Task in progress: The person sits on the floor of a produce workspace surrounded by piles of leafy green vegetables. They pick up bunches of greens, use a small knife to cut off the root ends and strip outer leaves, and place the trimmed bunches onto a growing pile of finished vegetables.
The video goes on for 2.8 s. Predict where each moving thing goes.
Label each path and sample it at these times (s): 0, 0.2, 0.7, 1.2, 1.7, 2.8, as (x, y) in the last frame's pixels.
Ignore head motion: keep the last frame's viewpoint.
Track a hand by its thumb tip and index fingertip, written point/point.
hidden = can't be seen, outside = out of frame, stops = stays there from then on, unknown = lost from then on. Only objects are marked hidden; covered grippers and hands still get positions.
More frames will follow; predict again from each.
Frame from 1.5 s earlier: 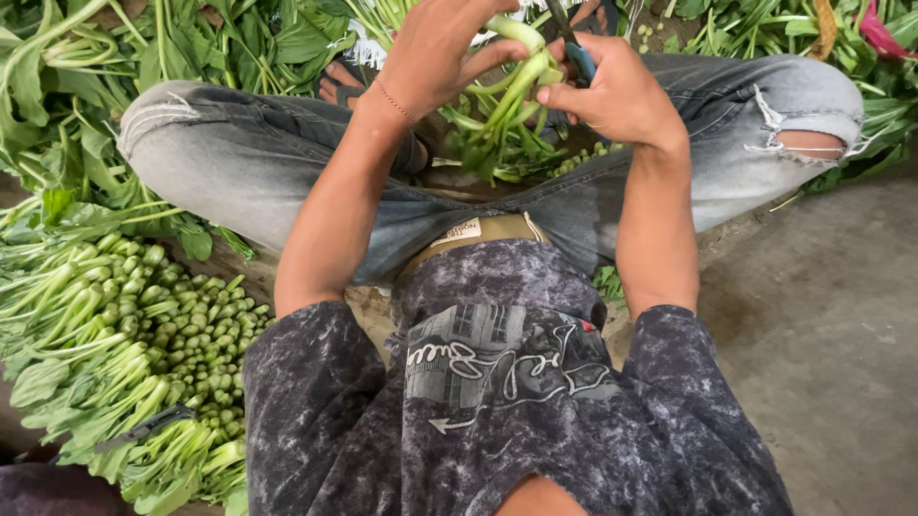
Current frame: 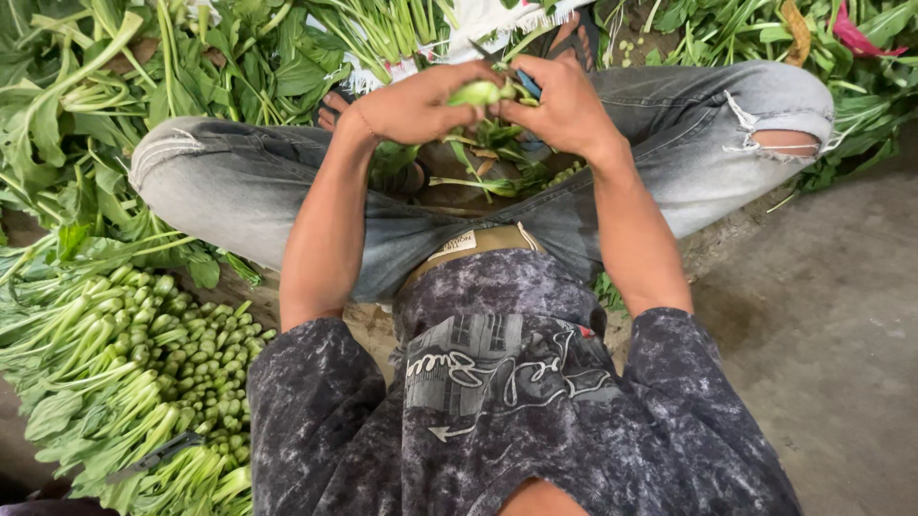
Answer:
small knife with blue handle: (516, 77) (545, 75) (694, 26) (613, 40) (519, 56) (536, 72)
leafy green with thick pale stem: (478, 100) (387, 61) (332, 30) (382, 10) outside (499, 57)
long-stalked outer leaves: hidden (478, 108) (568, 21) (563, 41) (476, 131) (476, 131)
left hand: (476, 103)/(493, 78) (423, 11)/(423, 7) outside unknown
right hand: (497, 105)/(504, 81) (512, 91)/(525, 91) (672, 7)/(668, 8) (563, 57)/(573, 57) (525, 75)/(529, 68) (505, 86)/(540, 60)

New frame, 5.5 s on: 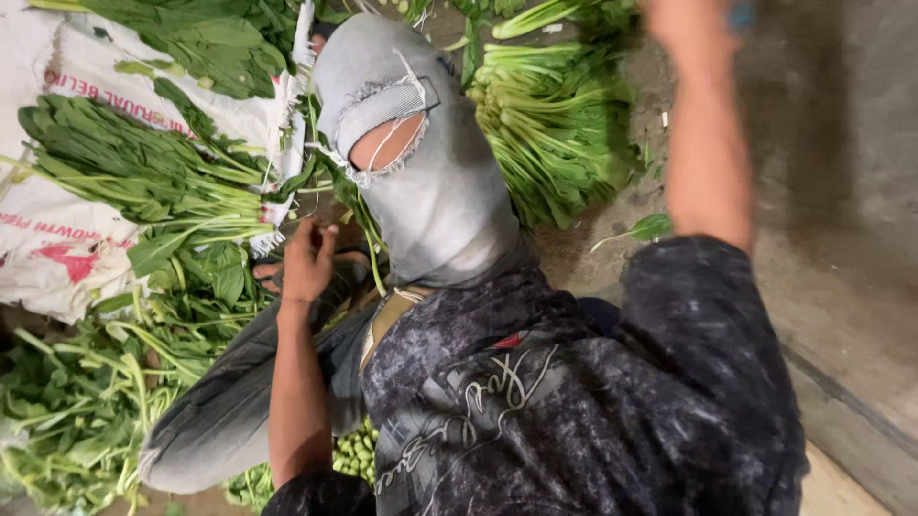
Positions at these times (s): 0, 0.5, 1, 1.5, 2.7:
small knife with blue handle: hidden hidden (532, 19) (418, 7) (215, 58)
bunch of broad-leaved greens: hidden hidden (188, 186) (175, 168) (32, 223)
left hand: (333, 229)/(324, 225) (321, 223)/(307, 218) (246, 193)/(243, 184) (250, 145)/(240, 138) (35, 205)/outside

